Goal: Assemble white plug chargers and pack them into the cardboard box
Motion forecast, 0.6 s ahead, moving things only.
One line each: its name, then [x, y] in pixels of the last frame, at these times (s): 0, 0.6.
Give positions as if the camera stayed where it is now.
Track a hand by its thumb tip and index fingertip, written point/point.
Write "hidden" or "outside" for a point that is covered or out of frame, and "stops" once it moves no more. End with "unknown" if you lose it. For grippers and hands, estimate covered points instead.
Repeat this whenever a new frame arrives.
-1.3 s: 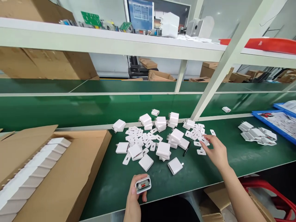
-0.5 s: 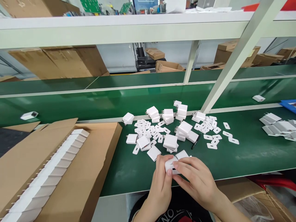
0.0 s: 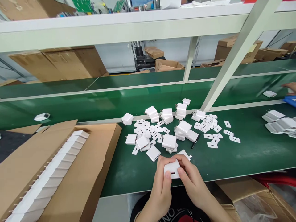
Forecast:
left hand: [166, 169]/[174, 162] [170, 174]/[178, 170]
right hand: [177, 166]/[171, 162] [174, 173]/[171, 163]

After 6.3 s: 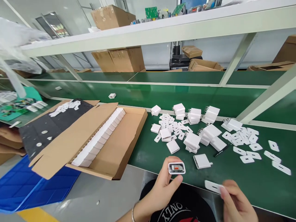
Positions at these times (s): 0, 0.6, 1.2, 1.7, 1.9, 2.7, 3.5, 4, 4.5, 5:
white plug charger: [177, 168] [184, 175] [183, 174] [182, 175] [183, 174] [185, 169] [165, 121] [164, 115] [166, 118] [166, 119]
white slotted cover plate: [214, 187] [184, 178] [183, 177] [182, 178] [184, 177] [185, 173] hidden hidden hidden hidden
white slotted cover plate: [247, 159] [247, 159] [247, 159] [247, 159] [247, 159] [247, 159] [247, 159] [251, 173] [250, 175] [253, 173]
left hand: [180, 174]/[180, 164] [177, 174]/[186, 171] [181, 173]/[189, 169] [180, 173]/[188, 173] [177, 170]/[189, 171] [177, 164]/[187, 166] [167, 120]/[166, 117] [167, 117]/[164, 113] [170, 120]/[165, 115] [164, 119]/[165, 115]
right hand: [217, 184]/[218, 196] [190, 171]/[193, 170] [188, 171]/[182, 167] [189, 171]/[182, 169] [189, 171]/[183, 168] [192, 167]/[184, 161] [233, 168]/[232, 164] [244, 169]/[247, 171] [246, 170]/[247, 170] [251, 172]/[254, 173]

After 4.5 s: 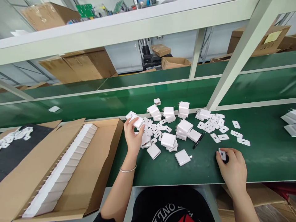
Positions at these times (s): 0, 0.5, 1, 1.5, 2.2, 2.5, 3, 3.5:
white plug charger: [138, 123] [139, 123] [151, 150] [164, 162] [168, 166] [168, 167] [166, 167] [164, 167]
white slotted cover plate: [222, 154] [224, 153] [227, 153] [166, 168] [169, 172] [169, 172] [166, 170] [164, 171]
left hand: [143, 124]/[138, 119] [135, 125]/[138, 120] [142, 146]/[154, 143] [160, 160]/[168, 155] [167, 168]/[172, 159] [166, 169]/[173, 163] [160, 166]/[169, 163] [160, 167]/[168, 164]
right hand: [219, 151]/[220, 151] [222, 152]/[225, 152] [230, 154]/[228, 154] [170, 163]/[165, 165] [172, 162]/[166, 158] [171, 164]/[167, 160] [166, 166]/[164, 161] [166, 167]/[164, 162]

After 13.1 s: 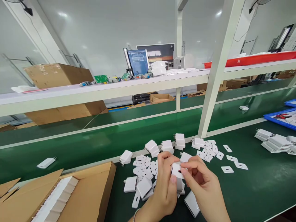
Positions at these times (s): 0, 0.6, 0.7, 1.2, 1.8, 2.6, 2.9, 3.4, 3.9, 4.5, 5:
white plug charger: [177, 171] [155, 158] [155, 155] [156, 149] [157, 148] [157, 151] [158, 151] [156, 150] [158, 151] stops
white slotted cover plate: [179, 171] [156, 162] [156, 160] [157, 156] [157, 153] [157, 156] [158, 155] [155, 154] [157, 155] [159, 155] [160, 156]
left hand: [172, 171]/[180, 162] [146, 163]/[155, 152] [144, 159]/[154, 146] [151, 153]/[158, 147] [152, 148]/[160, 147] [148, 151]/[160, 148] [150, 151]/[161, 148] [145, 146]/[160, 146] [149, 144]/[162, 148] [159, 151]/[163, 147] [157, 149]/[163, 147]
right hand: [182, 167]/[180, 168] [156, 153]/[150, 151] [155, 151]/[150, 148] [158, 146]/[154, 149] [157, 147]/[156, 150] [157, 145]/[155, 150] [157, 145]/[157, 151] [154, 152]/[156, 151] [155, 150]/[159, 152] [158, 146]/[160, 152] [156, 147]/[159, 152]

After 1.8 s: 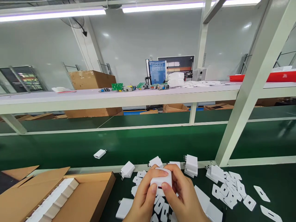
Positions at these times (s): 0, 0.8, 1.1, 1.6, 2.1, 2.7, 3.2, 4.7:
white plug charger: [161, 179] [161, 183] [162, 183] [160, 181] [161, 184] [162, 185] [163, 184] [165, 187]
white slotted cover plate: [161, 187] [160, 189] [161, 188] [158, 185] [160, 188] [162, 189] [164, 191] [163, 194]
left hand: [155, 180]/[165, 176] [150, 180]/[165, 177] [153, 179]/[166, 176] [147, 171]/[166, 175] [152, 173]/[167, 178] [163, 185]/[169, 177] [161, 182]/[169, 177] [157, 180]/[169, 182]
right hand: [161, 180]/[160, 181] [162, 179]/[159, 180] [161, 177]/[162, 181] [157, 184]/[160, 180] [158, 183]/[163, 185] [162, 179]/[164, 185] [160, 179]/[164, 183] [158, 182]/[166, 186]

